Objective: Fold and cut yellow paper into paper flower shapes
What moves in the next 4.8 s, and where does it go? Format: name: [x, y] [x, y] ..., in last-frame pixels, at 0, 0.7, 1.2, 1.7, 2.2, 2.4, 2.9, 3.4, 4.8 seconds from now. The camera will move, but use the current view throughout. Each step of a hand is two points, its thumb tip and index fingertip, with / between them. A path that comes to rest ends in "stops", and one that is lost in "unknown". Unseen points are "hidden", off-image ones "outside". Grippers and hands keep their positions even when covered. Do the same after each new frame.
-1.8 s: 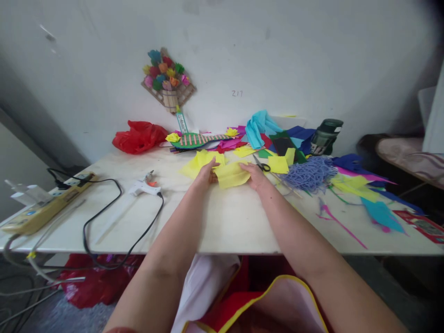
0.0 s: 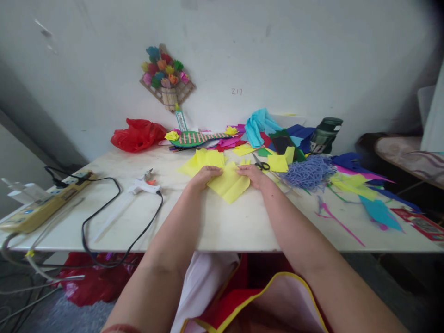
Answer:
left hand: [224, 173]/[224, 172] [222, 173]/[224, 170] [224, 173]/[224, 171] [225, 174]/[226, 167] [227, 171]/[223, 177] [227, 170]/[220, 178] [227, 172]/[219, 178] [229, 175]/[223, 179] [224, 169]/[216, 176]

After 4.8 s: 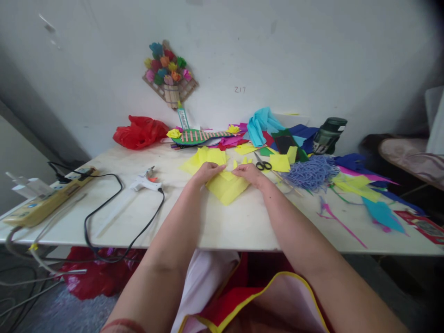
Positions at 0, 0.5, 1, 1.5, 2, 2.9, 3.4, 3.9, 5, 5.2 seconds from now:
yellow paper sheet: [227, 187] [227, 189] [226, 189] [225, 175] [224, 180] [228, 180] stops
left hand: [226, 168]/[218, 175] [229, 175]/[219, 178] [230, 177]/[220, 179] [226, 165]/[222, 167] [224, 164]/[219, 169] [224, 166]/[220, 170] [223, 166]/[219, 169] [221, 165]/[218, 168] [226, 165]/[222, 170] [227, 166]/[222, 171]
right hand: [233, 172]/[233, 174] [232, 173]/[232, 175] [232, 170]/[230, 172] [232, 169]/[233, 170] [231, 173]/[231, 173] [233, 169]/[230, 165] [234, 171]/[229, 167] [234, 172]/[229, 169] [231, 171]/[228, 165] [230, 171]/[230, 171]

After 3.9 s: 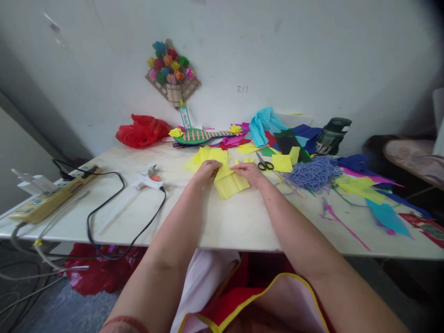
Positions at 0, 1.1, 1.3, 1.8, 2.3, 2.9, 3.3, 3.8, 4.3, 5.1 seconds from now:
yellow paper sheet: [230, 181] [229, 182] [229, 183] [230, 187] [229, 187] [231, 187] [229, 184] [227, 182] [227, 180] [227, 171]
left hand: [223, 164]/[220, 168] [228, 165]/[223, 170] [228, 165]/[224, 170] [231, 169]/[227, 172] [230, 167]/[226, 173] [233, 167]/[228, 171] [229, 163]/[225, 168] [224, 161]/[221, 166] [224, 160]/[219, 165] [219, 154]/[215, 160]
right hand: [236, 172]/[230, 169] [233, 170]/[230, 165] [232, 170]/[232, 170] [232, 172]/[233, 174] [233, 172]/[235, 176] [232, 171]/[234, 176] [231, 169]/[233, 175] [233, 169]/[237, 174] [234, 168]/[235, 170] [231, 168]/[229, 168]

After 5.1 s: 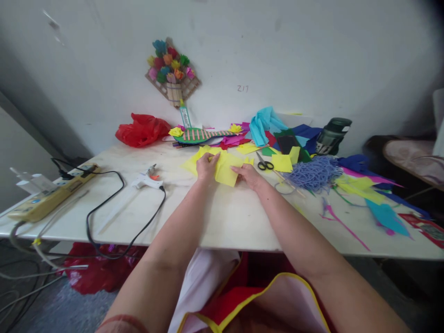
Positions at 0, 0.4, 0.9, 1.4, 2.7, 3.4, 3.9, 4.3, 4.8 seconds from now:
left hand: [219, 154]/[215, 159] [223, 158]/[219, 159] [226, 162]/[223, 163] [224, 160]/[222, 166] [221, 161]/[220, 165] [221, 159]/[218, 164] [221, 159]/[219, 164] [223, 160]/[216, 167] [225, 162]/[218, 168]

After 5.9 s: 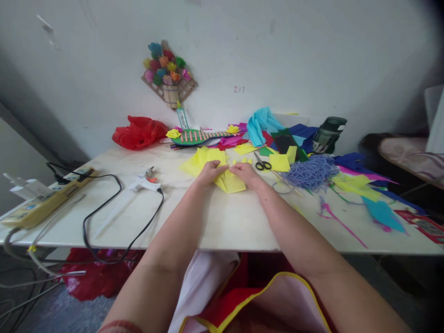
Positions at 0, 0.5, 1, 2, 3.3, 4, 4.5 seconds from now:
yellow paper sheet: [229, 181] [228, 182] [228, 183] [229, 183] [221, 162] [225, 172] [228, 174]
left hand: [229, 168]/[220, 171] [228, 166]/[225, 169] [226, 162]/[222, 170] [228, 165]/[224, 168] [209, 155]/[210, 160] [221, 166]/[217, 167] [223, 170]/[217, 170]

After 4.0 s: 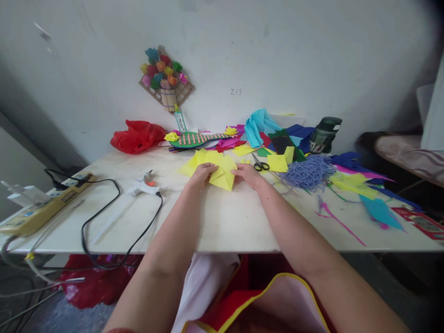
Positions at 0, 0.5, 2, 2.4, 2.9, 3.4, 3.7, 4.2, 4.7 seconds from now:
right hand: [231, 172]/[232, 173] [232, 171]/[235, 172] [236, 170]/[233, 166] [236, 170]/[232, 166] [238, 166]/[234, 168] [233, 170]/[231, 166] stops

